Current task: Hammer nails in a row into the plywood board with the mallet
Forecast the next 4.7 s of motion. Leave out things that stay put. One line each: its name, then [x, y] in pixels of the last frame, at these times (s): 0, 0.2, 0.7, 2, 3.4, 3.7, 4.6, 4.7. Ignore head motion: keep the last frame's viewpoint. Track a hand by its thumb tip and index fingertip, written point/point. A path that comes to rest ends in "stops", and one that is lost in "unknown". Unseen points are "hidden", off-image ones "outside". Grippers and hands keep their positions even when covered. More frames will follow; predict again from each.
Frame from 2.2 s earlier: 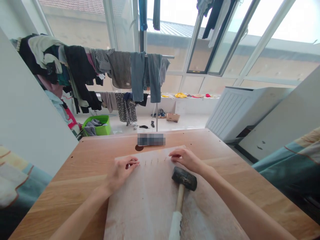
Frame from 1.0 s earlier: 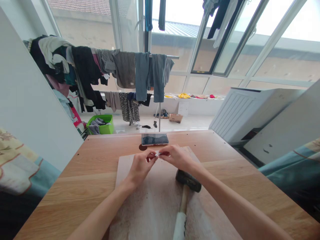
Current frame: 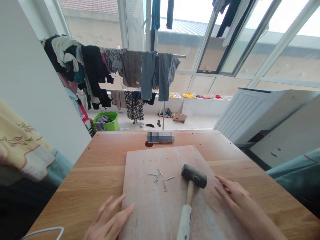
plywood board: [171, 195] [160, 197] [112, 205] [181, 195] stops
rubber mallet: [190, 192] [190, 192] [190, 192] [213, 190] [219, 190] [220, 184] [212, 174] [212, 173]
steel nail: hidden hidden hidden [167, 163] [196, 159] stops
left hand: [128, 235]/[135, 208] [113, 225]/[118, 200] [56, 206]/[52, 194] [166, 165]/[166, 170] [195, 158]/[199, 161] [195, 160]/[200, 155] stops
right hand: [218, 182]/[214, 173] [207, 187]/[202, 175] [162, 191]/[161, 177] [212, 203]/[212, 199] [218, 194]/[215, 181] [218, 179]/[217, 186] [213, 171]/[205, 168] [213, 170]/[205, 167]

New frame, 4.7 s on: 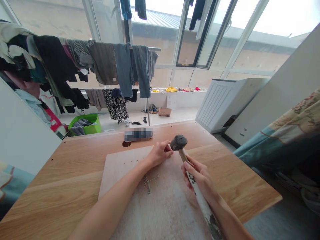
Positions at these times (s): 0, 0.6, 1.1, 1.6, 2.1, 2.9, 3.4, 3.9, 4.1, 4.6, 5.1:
rubber mallet: [186, 164] [186, 165] [189, 162] [186, 163] [186, 164] [180, 165] [179, 166] [178, 166] [179, 166] [183, 164] [182, 164]
left hand: [172, 153]/[175, 149] [172, 154]/[176, 148] [159, 180]/[164, 174] [164, 153]/[168, 152] [163, 153]/[167, 152] [164, 153]/[167, 150] [163, 153]/[167, 150] [163, 154]/[168, 149] [164, 154]/[167, 146] [149, 199]/[156, 197] [155, 174]/[159, 178]
right hand: [183, 162]/[178, 160] [183, 162]/[179, 159] [184, 159]/[184, 165] [183, 162]/[179, 160] [183, 162]/[179, 158] [179, 165]/[175, 170] [177, 166]/[171, 161] [177, 166]/[171, 161] [178, 166]/[172, 158] [181, 163]/[177, 154] [181, 164]/[176, 155]

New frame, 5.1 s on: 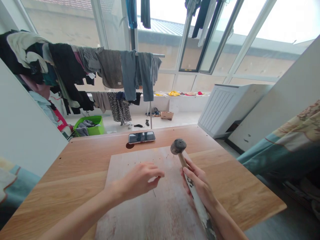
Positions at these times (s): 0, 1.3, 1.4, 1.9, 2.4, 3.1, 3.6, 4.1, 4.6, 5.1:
rubber mallet: [185, 167] [174, 168] [174, 169] [176, 167] [176, 167] [175, 167] [166, 168] [165, 170] [168, 168] [168, 167]
steel nail: [163, 176] [161, 156] stops
left hand: [158, 176]/[161, 179] [160, 158]/[162, 155] [160, 158]/[162, 154] [154, 181]/[157, 179] [150, 165]/[154, 167] [152, 158]/[156, 160] [153, 159]/[155, 156] [152, 159]/[155, 154] [141, 175]/[143, 173] [138, 166]/[140, 169]
right hand: [183, 167]/[179, 158] [172, 169]/[168, 160] [172, 170]/[167, 160] [174, 167]/[170, 158] [173, 167]/[169, 158] [173, 167]/[168, 158] [164, 168]/[159, 157] [163, 170]/[159, 160] [166, 168]/[162, 159] [166, 168]/[163, 159]

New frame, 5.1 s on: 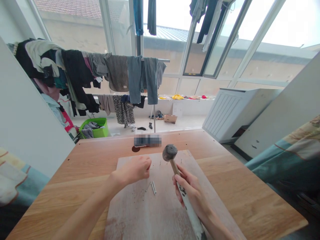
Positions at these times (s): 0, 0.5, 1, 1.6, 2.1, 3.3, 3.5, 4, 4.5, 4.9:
rubber mallet: [177, 173] [177, 173] [175, 173] [167, 177] [169, 175] [171, 174] [170, 174] [168, 175] [160, 181] [164, 176]
left hand: [145, 171]/[146, 173] [147, 165]/[151, 168] [152, 164]/[157, 164] [151, 165]/[154, 163] [151, 172]/[152, 164] [148, 163]/[148, 163] [147, 164]/[148, 164] [148, 165]/[149, 163] [148, 166]/[150, 160] [143, 171]/[147, 168]
right hand: [175, 174]/[170, 164] [175, 174]/[170, 164] [173, 173]/[168, 166] [165, 179]/[159, 166] [167, 176]/[162, 165] [168, 175]/[164, 165] [167, 176]/[163, 166] [165, 177]/[162, 163] [157, 183]/[151, 170] [161, 178]/[157, 166]

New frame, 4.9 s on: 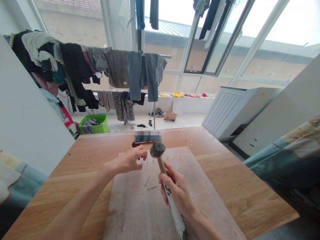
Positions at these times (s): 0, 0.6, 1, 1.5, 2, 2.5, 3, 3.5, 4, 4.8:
rubber mallet: [163, 171] [166, 169] [166, 170] [157, 168] [152, 172] [164, 166] [163, 167] [160, 168] [153, 171] [157, 171]
steel nail: [147, 181] [144, 163] [143, 159] [140, 159] [140, 159] stops
steel nail: [152, 188] [152, 188] [152, 188] [152, 188] [152, 188] [154, 188] [133, 161] stops
left hand: [142, 166]/[146, 163] [139, 169]/[141, 170] [143, 158]/[143, 158] [140, 161]/[144, 154] [139, 162]/[143, 155] [151, 188]/[153, 190] [129, 162]/[131, 165] [131, 163]/[132, 168] [135, 163]/[139, 161] [136, 166]/[139, 156]
right hand: [161, 172]/[156, 160] [163, 171]/[159, 160] [162, 171]/[158, 160] [153, 170]/[149, 159] [148, 174]/[143, 163] [160, 166]/[157, 159] [159, 167]/[155, 161] [156, 169]/[152, 164] [148, 172]/[145, 162] [153, 173]/[151, 162]

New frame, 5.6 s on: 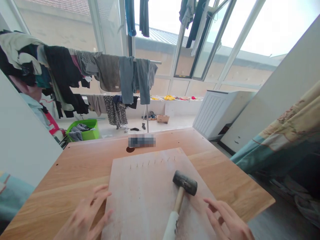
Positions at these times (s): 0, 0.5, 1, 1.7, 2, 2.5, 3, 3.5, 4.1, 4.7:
plywood board: [156, 197] [198, 189] [217, 184] [166, 191] [165, 189] [165, 189] [165, 189] [165, 189] [165, 189] [169, 193]
steel nail: [174, 158] [174, 158] [174, 158] [174, 158] [174, 158] [177, 150] hidden hidden hidden hidden
steel nail: [131, 167] [131, 167] [131, 167] [131, 167] [131, 167] [140, 159] hidden hidden hidden hidden
left hand: [108, 209]/[114, 193] outside/[173, 203] [198, 211]/[196, 189] [129, 203]/[134, 193] [137, 170]/[139, 161] [139, 161]/[142, 161] [146, 161]/[147, 162] [149, 159]/[152, 159] [152, 154]/[151, 149] [127, 221]/[134, 200]

